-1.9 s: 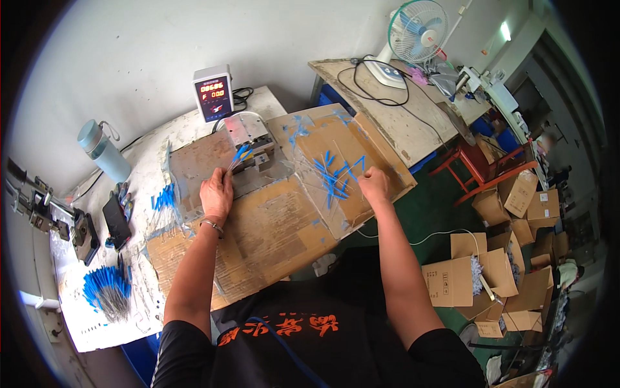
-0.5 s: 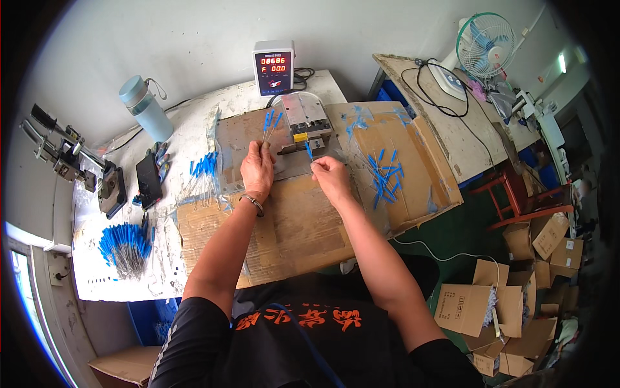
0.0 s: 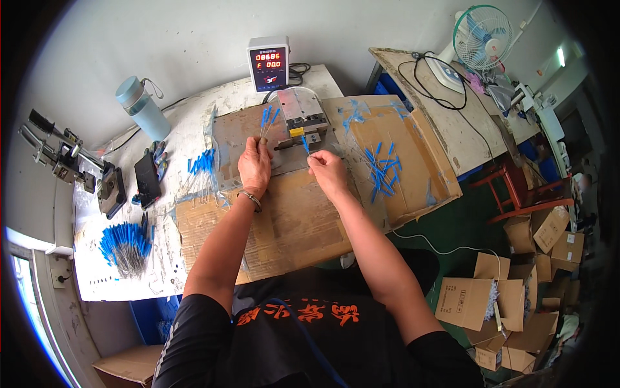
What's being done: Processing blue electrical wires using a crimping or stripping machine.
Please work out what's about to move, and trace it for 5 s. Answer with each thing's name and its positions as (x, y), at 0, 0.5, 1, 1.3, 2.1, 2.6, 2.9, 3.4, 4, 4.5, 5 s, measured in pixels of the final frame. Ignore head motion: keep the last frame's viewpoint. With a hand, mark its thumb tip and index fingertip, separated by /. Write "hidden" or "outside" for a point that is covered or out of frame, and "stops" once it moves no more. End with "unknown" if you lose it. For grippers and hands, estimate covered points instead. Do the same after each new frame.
bunch of blue-tipped wires: (266, 121) (268, 122) (281, 128) (287, 131) (277, 124) (265, 121) (267, 121) (269, 122) (282, 127) (293, 140) (277, 126)
blue-tipped wire: hidden hidden hidden hidden (402, 136) (305, 152) (307, 147) (307, 148) hidden hidden hidden
blue-tipped wire: hidden hidden hidden hidden hidden hidden hidden hidden hidden (381, 155) (307, 147)
left hand: (264, 141)/(263, 144) (265, 141)/(264, 144) (271, 144)/(268, 145) (272, 147)/(269, 148) (270, 144)/(268, 145) (261, 142)/(260, 143) (263, 141)/(262, 143) (265, 143)/(264, 144) (272, 143)/(269, 146) (279, 151)/(276, 151) (267, 144)/(267, 147)
right hand: (309, 158)/(310, 160) (309, 158)/(310, 160) (329, 162)/(329, 162) (386, 160)/(390, 163) (397, 149)/(398, 150) (310, 164)/(312, 167) (311, 160)/(312, 165) (310, 160)/(312, 164) (397, 172)/(398, 173) (384, 168)/(386, 169) (310, 154)/(312, 156)

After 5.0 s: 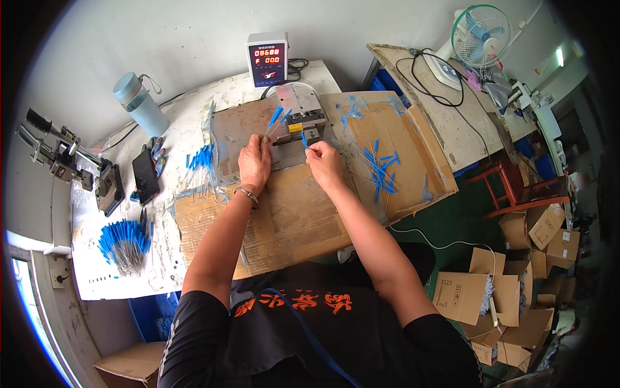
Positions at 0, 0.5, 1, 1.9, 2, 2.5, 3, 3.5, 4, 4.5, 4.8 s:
bunch of blue-tipped wires: (275, 121) (277, 124) (288, 131) (276, 121) (276, 121) (280, 123) (285, 125) (291, 134) (285, 125) (275, 121) (271, 118)
blue-tipped wire: hidden hidden hidden (295, 163) (301, 151) (306, 140) (302, 138) hidden hidden hidden hidden
blue-tipped wire: hidden hidden hidden hidden hidden hidden hidden hidden (379, 163) (305, 163) (301, 170)
right hand: (308, 149)/(310, 152) (305, 147)/(307, 149) (390, 138)/(391, 139) (307, 168)/(309, 170) (306, 159)/(309, 162) (306, 148)/(306, 153) (308, 148)/(308, 153) (379, 164)/(380, 163) (382, 165)/(382, 163) (311, 167)/(315, 153) (312, 178)/(317, 176)

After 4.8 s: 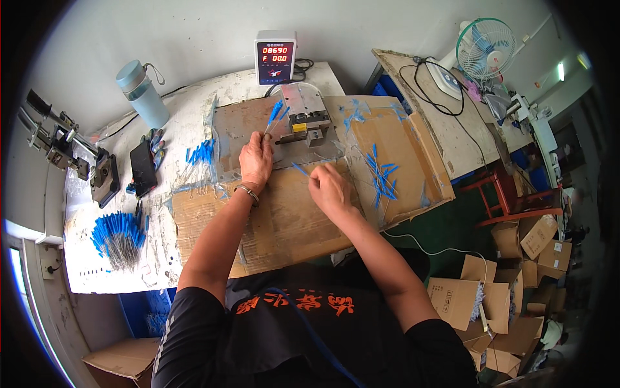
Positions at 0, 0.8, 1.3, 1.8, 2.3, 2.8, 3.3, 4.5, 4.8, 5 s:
bunch of blue-tipped wires: (275, 116) (277, 117) (287, 124) (282, 125) (279, 126) (260, 114) (266, 114) (284, 122) (291, 127) (294, 133)
blue-tipped wire: (302, 171) (307, 142) hidden hidden hidden hidden hidden hidden hidden hidden
blue-tipped wire: hidden hidden hidden hidden hidden (296, 200) (306, 144) hidden hidden hidden
blue-tipped wire: hidden hidden hidden hidden hidden hidden hidden hidden (371, 158) (341, 151)
left hand: (268, 136)/(266, 139) (269, 137)/(267, 141) (274, 140)/(271, 140) (268, 140)/(266, 136) (266, 138)/(264, 137) (252, 139)/(252, 138) (262, 136)/(261, 138) (272, 140)/(269, 141) (276, 143)/(273, 142) (279, 144)/(275, 143)
right hand: (312, 179)/(317, 177) (308, 152)/(311, 155) (338, 156)/(340, 158) (366, 161)/(366, 161) (383, 164)/(382, 166) (314, 186)/(312, 179) (309, 157)/(310, 162) (365, 158)/(367, 161) (378, 165)/(377, 166) (349, 163)/(350, 164)

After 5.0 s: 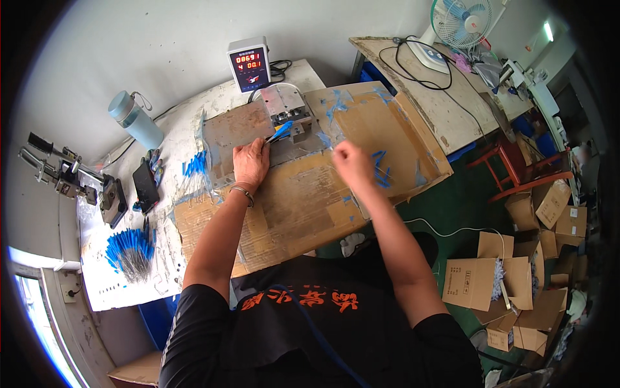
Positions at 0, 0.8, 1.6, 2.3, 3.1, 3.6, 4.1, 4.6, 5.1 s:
bunch of blue-tipped wires: (279, 133) (259, 122) (272, 125) (265, 122) (256, 119) (260, 121) (270, 125) (279, 131) (265, 122)
blue-tipped wire: (326, 143) (293, 140) hidden hidden hidden hidden hidden hidden hidden
blue-tipped wire: hidden hidden hidden (369, 151) (292, 143) (293, 138) (290, 136) hidden hidden
left hand: (266, 145)/(263, 145) (256, 140)/(255, 145) (262, 142)/(258, 145) (260, 140)/(257, 145) (255, 140)/(253, 145) (256, 140)/(255, 145) (263, 142)/(259, 146) (267, 144)/(263, 147) (260, 141)/(258, 145)
right hand: (336, 153)/(338, 154) (297, 149)/(301, 150) (374, 159)/(373, 159) (378, 154)/(380, 155) (296, 150)/(298, 150) (295, 146)/(296, 145) (305, 155)/(311, 152) (310, 157)/(316, 152) (320, 163)/(325, 157)

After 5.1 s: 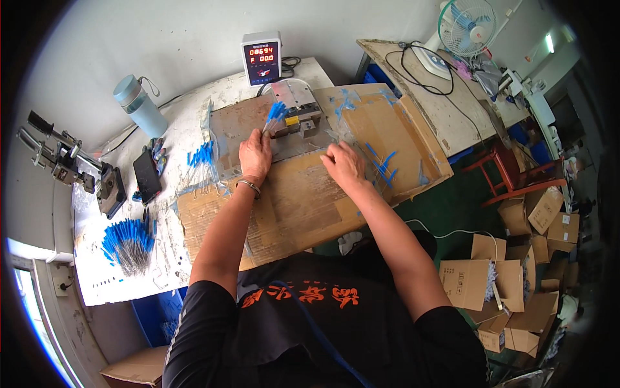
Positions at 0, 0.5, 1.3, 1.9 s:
blue-tipped wire: hidden (340, 154) (302, 133) (296, 130)
right hand: (326, 159)/(332, 154) (340, 161)/(346, 157) (303, 141)/(308, 143) (330, 145)/(333, 147)

